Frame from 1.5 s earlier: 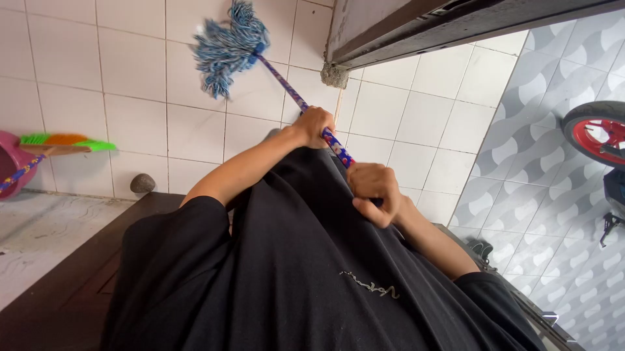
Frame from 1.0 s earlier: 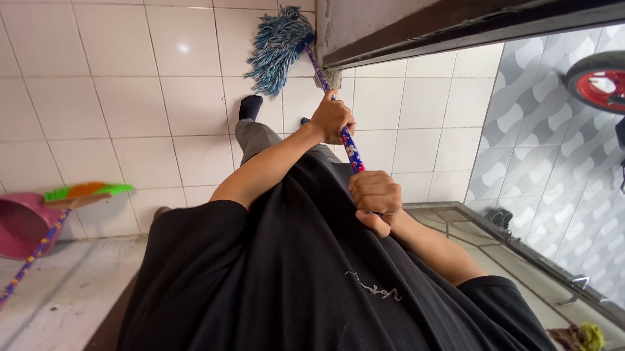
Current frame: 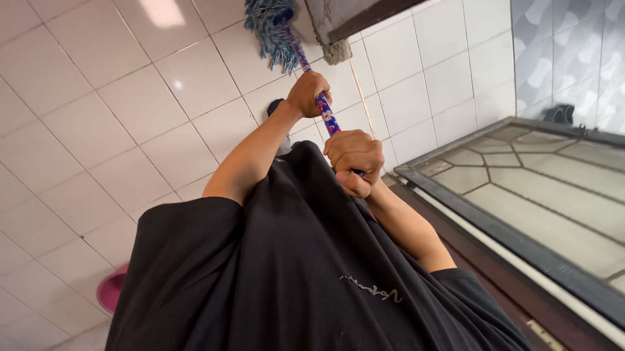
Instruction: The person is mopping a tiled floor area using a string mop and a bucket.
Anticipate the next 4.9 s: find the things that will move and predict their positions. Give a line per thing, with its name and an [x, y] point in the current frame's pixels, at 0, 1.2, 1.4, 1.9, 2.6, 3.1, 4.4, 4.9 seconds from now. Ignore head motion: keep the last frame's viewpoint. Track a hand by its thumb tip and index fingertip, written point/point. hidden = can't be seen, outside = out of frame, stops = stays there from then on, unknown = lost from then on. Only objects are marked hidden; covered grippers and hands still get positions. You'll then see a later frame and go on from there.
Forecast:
blue string mop with patterned handle: [304, 62] [326, 159] [354, 160] [393, 117] [414, 112] [412, 178] [393, 163] [398, 192]
left hand: [328, 98]/[318, 99] [323, 187]/[321, 181] [342, 191]/[334, 186] [353, 143]/[356, 143] [355, 156]/[359, 154] [347, 196]/[348, 196] [349, 179]/[347, 171] [342, 209]/[343, 206]
right hand: [339, 174]/[340, 172] [367, 283]/[365, 283] [371, 285]/[370, 286] [343, 203]/[352, 210] [383, 202]/[384, 206] [357, 223]/[361, 236] [372, 260]/[370, 259] [369, 289]/[367, 295]

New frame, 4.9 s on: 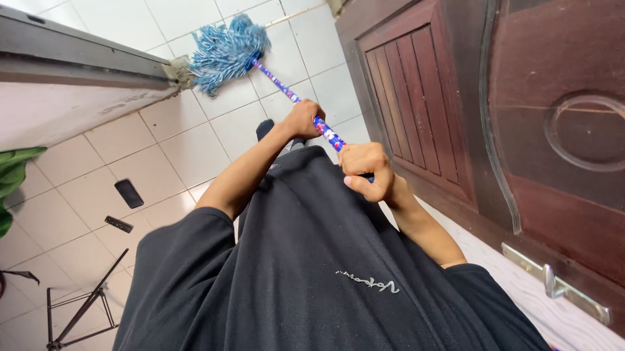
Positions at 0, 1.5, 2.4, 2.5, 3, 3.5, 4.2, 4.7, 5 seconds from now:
blue string mop with patterned handle: [281, 86] [239, 92] [315, 175] [326, 179] [344, 141] [350, 163] [383, 263] [368, 268] [332, 244]
left hand: [319, 128]/[317, 126] [282, 144]/[274, 142] [326, 207]/[326, 205] [331, 212]/[333, 210] [328, 178]/[337, 173] [342, 194]/[340, 189] [372, 284]/[370, 279] [350, 287]/[347, 281] [323, 268]/[321, 263]
right hand: [350, 181]/[362, 179] [291, 201]/[301, 208] [341, 296]/[349, 299] [340, 298]/[348, 302] [334, 250]/[337, 256] [350, 271]/[351, 276] outside outside outside

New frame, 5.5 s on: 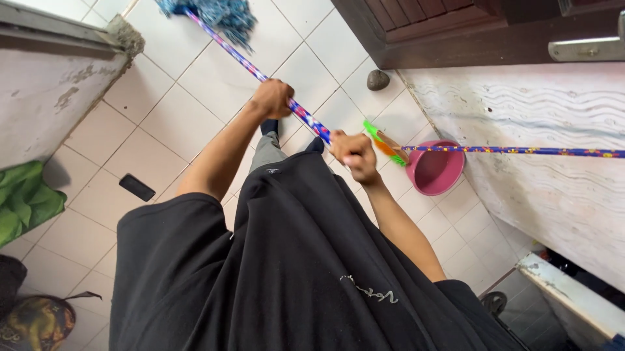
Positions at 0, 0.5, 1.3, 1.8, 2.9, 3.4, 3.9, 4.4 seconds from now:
blue string mop with patterned handle: [239, 58] [214, 70] [304, 173] [249, 136] [302, 183] [280, 167] [226, 145] [262, 174]
left hand: [284, 108]/[282, 104] [258, 103]/[254, 99] [348, 199]/[344, 194] [298, 150]/[293, 145] [348, 196]/[340, 195] [333, 183]/[328, 182] [262, 140]/[250, 131] [297, 177]/[291, 172]
right hand: [346, 160]/[351, 162] [297, 162]/[305, 163] [415, 284]/[416, 276] [352, 227]/[352, 222] [392, 278]/[395, 277] [375, 265]/[375, 258] [285, 219]/[285, 218] [332, 258]/[335, 256]

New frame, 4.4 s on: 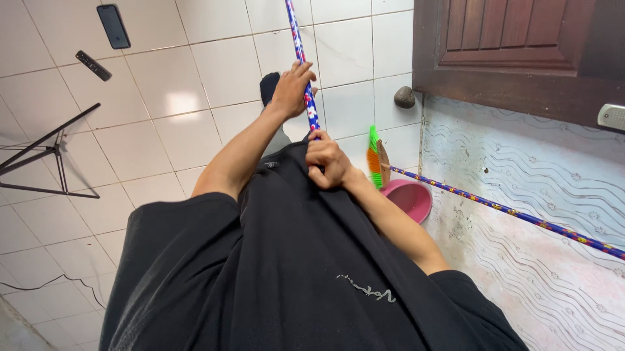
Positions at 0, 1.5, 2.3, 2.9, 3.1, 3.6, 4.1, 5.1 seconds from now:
blue string mop with patterned handle: [297, 41] [309, 6] [315, 33] [342, 125] [340, 115] [337, 26] [330, 20] [390, 193]
left hand: [315, 90]/[312, 80] [324, 80]/[322, 73] [326, 105]/[331, 93] [363, 193]/[356, 185] [361, 181]/[354, 177] [354, 98]/[354, 89] [336, 100]/[339, 89] [385, 225]/[376, 220]
right hand: [315, 170]/[319, 170] [333, 153]/[331, 147] [334, 131]/[334, 104] [369, 212]/[367, 186] [367, 203]/[366, 176] [365, 123]/[361, 99] [351, 143]/[351, 108] [405, 298]/[412, 283]

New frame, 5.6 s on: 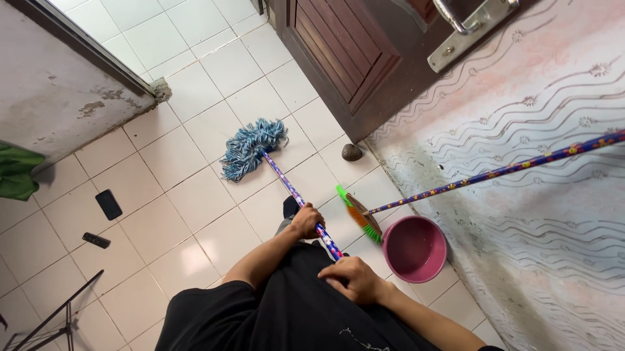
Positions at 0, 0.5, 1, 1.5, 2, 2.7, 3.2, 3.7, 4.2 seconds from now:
blue string mop with patterned handle: [289, 186] [251, 118] [269, 135] [331, 194] [334, 187] [310, 144] [293, 89] [294, 116] [329, 196]
left hand: [322, 233]/[321, 230] [280, 157]/[279, 149] [307, 175]/[301, 175] [361, 236]/[352, 236] [362, 237]/[358, 232] [352, 204]/[345, 197] [315, 125]/[315, 111] [325, 160]/[323, 151] [362, 236]/[365, 228]
right hand: [330, 283]/[321, 277] [275, 174]/[274, 178] [302, 198]/[301, 198] [358, 284]/[357, 277] [386, 273]/[380, 271] [365, 218]/[359, 214] [319, 124]/[314, 123] [340, 161]/[336, 159] [386, 262]/[382, 258]

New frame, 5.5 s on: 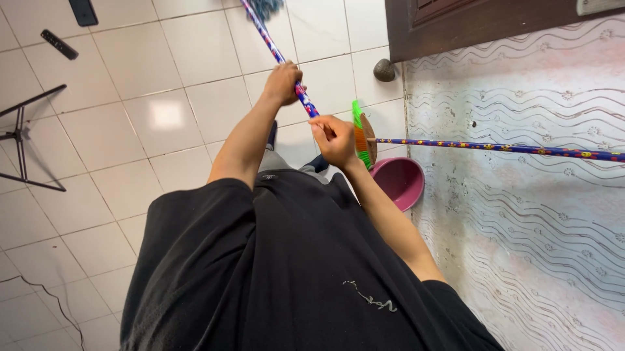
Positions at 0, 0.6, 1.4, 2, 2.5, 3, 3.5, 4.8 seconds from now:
blue string mop with patterned handle: [269, 41] [238, 57] [289, 150] [288, 131] [255, 54] [288, 91] [335, 170] [235, 127]
left hand: [305, 89]/[297, 85] [286, 107]/[280, 107] [331, 191]/[318, 189] [322, 175]/[318, 172] [268, 83]/[267, 73] [315, 129]/[308, 117] [346, 200]/[337, 197] [261, 146]/[257, 145]
right hand: [316, 123]/[313, 122] [282, 154]/[279, 151] [336, 259]/[335, 253] [339, 239]/[336, 231] [280, 136]/[271, 109] [325, 186]/[312, 164] [354, 277]/[353, 255] [272, 212]/[262, 207]

